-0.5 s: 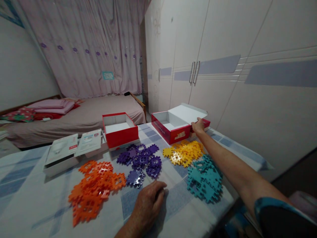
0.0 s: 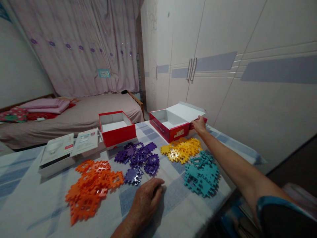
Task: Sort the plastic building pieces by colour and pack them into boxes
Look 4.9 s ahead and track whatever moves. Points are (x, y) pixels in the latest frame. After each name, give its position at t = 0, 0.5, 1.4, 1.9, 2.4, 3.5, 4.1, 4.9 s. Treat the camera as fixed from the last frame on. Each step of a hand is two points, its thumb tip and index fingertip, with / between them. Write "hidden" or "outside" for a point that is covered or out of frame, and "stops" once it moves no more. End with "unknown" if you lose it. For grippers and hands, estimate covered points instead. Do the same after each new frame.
bunch of yellow building pieces: (191, 148) (187, 147) (181, 144) (176, 114) (163, 128) stops

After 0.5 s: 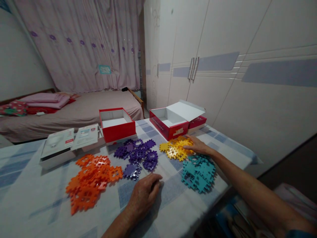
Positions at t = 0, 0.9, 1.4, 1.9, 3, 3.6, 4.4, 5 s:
bunch of yellow building pieces: (185, 145) (179, 141) (176, 111) (163, 124) stops
right hand: (183, 147)/(184, 137) (181, 141)/(179, 137) (174, 110)/(177, 107) (187, 144)/(192, 143) (178, 139)/(182, 138) (180, 140)/(181, 136) (175, 134)/(176, 131) (169, 150)/(170, 138)

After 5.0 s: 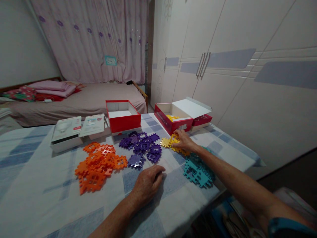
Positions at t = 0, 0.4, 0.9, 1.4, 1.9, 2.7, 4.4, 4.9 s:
bunch of yellow building pieces: (177, 144) (180, 139) (176, 109) hidden hidden hidden hidden hidden
yellow building piece: hidden (187, 150) (187, 150) (185, 150) (172, 145) (168, 145) hidden hidden
right hand: (173, 146)/(174, 134) (177, 136)/(178, 130) (179, 102)/(184, 99) (183, 151)/(182, 143) (169, 146)/(166, 143) (165, 147)/(162, 142) unknown

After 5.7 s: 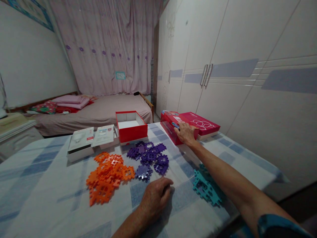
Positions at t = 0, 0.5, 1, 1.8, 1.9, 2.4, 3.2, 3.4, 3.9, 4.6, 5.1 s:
red printed shoebox with hinged lid: (178, 127) (178, 127) (178, 126) (179, 127) (179, 127) (179, 127) (187, 133) stops
open red box with white interior: (131, 126) (131, 126) (131, 126) (131, 126) (131, 126) (131, 126) (130, 104) (161, 100) (257, 145) (242, 154) (242, 153)
right hand: (175, 127)/(177, 125) (178, 127)/(176, 124) (179, 127)/(176, 126) (170, 127)/(170, 123) (170, 129)/(170, 124) (162, 127)/(160, 118) (137, 123)/(145, 119) (177, 129)/(185, 125) (282, 177)/(291, 173) (269, 173)/(271, 172) (271, 171)/(269, 160)

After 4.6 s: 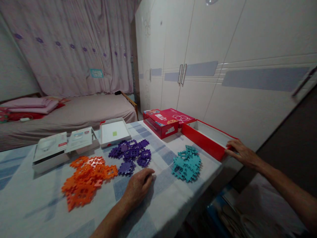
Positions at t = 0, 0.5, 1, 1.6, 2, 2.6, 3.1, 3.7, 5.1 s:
bunch of teal building pieces: (187, 164) (187, 164) (182, 163) (175, 155) (174, 154) (194, 130) (197, 130) (199, 131) (199, 131)
bunch of teal building pieces: hidden hidden hidden hidden hidden (181, 150) (181, 150) (179, 151) (209, 136)
right hand: (225, 150)/(227, 149) (226, 148)/(226, 140) (180, 169)/(185, 150) (172, 159)/(174, 155) (175, 155)/(177, 152) (194, 124)/(196, 125) unknown

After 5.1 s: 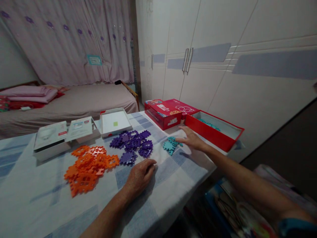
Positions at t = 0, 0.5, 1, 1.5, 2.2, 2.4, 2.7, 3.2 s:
bunch of teal building pieces: (170, 145) (172, 144) (178, 137) hidden hidden hidden hidden hidden
small teal building piece: hidden hidden (178, 149) (178, 149) (186, 134) (204, 111) hidden hidden
right hand: (178, 139)/(179, 128) (172, 148)/(169, 139) (181, 138)/(178, 131) (201, 119)/(204, 112) (186, 137)/(184, 129) (201, 116)/(204, 109) (171, 122)/(169, 117) (120, 130)/(117, 128)

